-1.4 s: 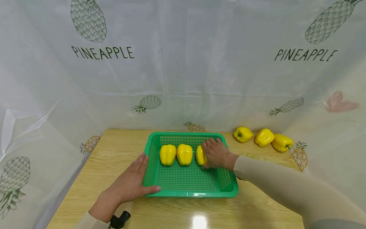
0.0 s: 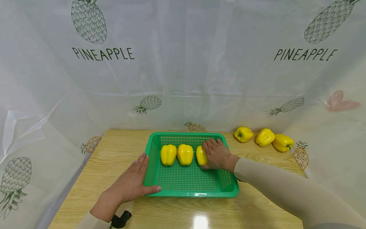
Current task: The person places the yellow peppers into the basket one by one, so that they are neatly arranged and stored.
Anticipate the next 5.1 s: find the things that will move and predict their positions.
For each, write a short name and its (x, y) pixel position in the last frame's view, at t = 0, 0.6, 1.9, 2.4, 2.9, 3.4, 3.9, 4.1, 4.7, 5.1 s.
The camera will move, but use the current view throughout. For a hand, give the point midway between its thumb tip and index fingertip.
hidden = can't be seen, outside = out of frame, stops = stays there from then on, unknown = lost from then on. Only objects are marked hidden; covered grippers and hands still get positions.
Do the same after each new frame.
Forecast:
yellow bell pepper: (244, 134) (244, 134) (242, 134) (241, 135) (242, 139) (241, 146) (241, 154) stops
right hand: (204, 160) (203, 155) (247, 135) (246, 138) (247, 139) (245, 147) (246, 156) stops

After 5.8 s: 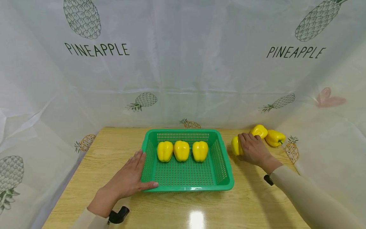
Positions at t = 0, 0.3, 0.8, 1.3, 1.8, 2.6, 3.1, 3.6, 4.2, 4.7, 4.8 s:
yellow bell pepper: (238, 146) (239, 140) (218, 130) (178, 148) (166, 165) (163, 172) stops
right hand: (241, 149) (242, 143) (221, 132) (179, 152) (168, 168) (164, 176) stops

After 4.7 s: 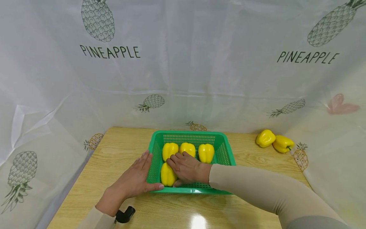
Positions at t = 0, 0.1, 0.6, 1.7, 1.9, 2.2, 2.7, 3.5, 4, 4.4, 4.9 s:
right hand: (171, 177) (171, 176) (176, 169) (234, 135) (249, 133) (266, 135) (271, 139) (267, 140) (266, 141) stops

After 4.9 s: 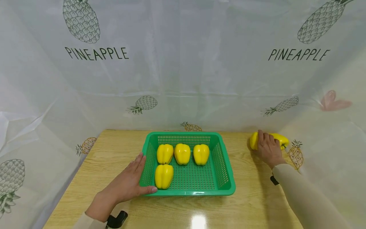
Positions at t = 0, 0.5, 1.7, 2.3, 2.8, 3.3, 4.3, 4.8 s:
yellow bell pepper: (256, 141) (253, 139) (211, 141) (194, 160) (188, 169) (186, 173) (184, 176) (183, 176)
right hand: (261, 141) (258, 142) (214, 144) (195, 163) (189, 174) (186, 176) (183, 177) (183, 176)

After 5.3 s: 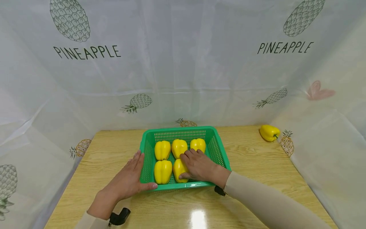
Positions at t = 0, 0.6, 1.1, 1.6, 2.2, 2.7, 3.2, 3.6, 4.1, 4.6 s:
yellow bell pepper: (269, 133) (269, 133) (269, 133) (269, 133) (263, 131) (264, 130) (265, 131) (258, 134) (255, 138) (255, 137)
right hand: (181, 170) (194, 160) (218, 145) (241, 135) (266, 135) (270, 135) (274, 136) (266, 138) (260, 141) (258, 136)

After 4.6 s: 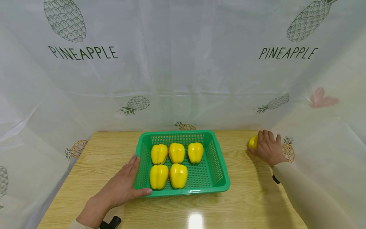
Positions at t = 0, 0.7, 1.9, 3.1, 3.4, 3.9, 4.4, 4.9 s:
yellow bell pepper: (254, 142) (255, 142) (249, 141) (218, 141) (204, 153) (199, 164) (197, 169) (198, 173)
right hand: (258, 142) (258, 145) (253, 143) (221, 144) (207, 156) (201, 166) (198, 170) (199, 175)

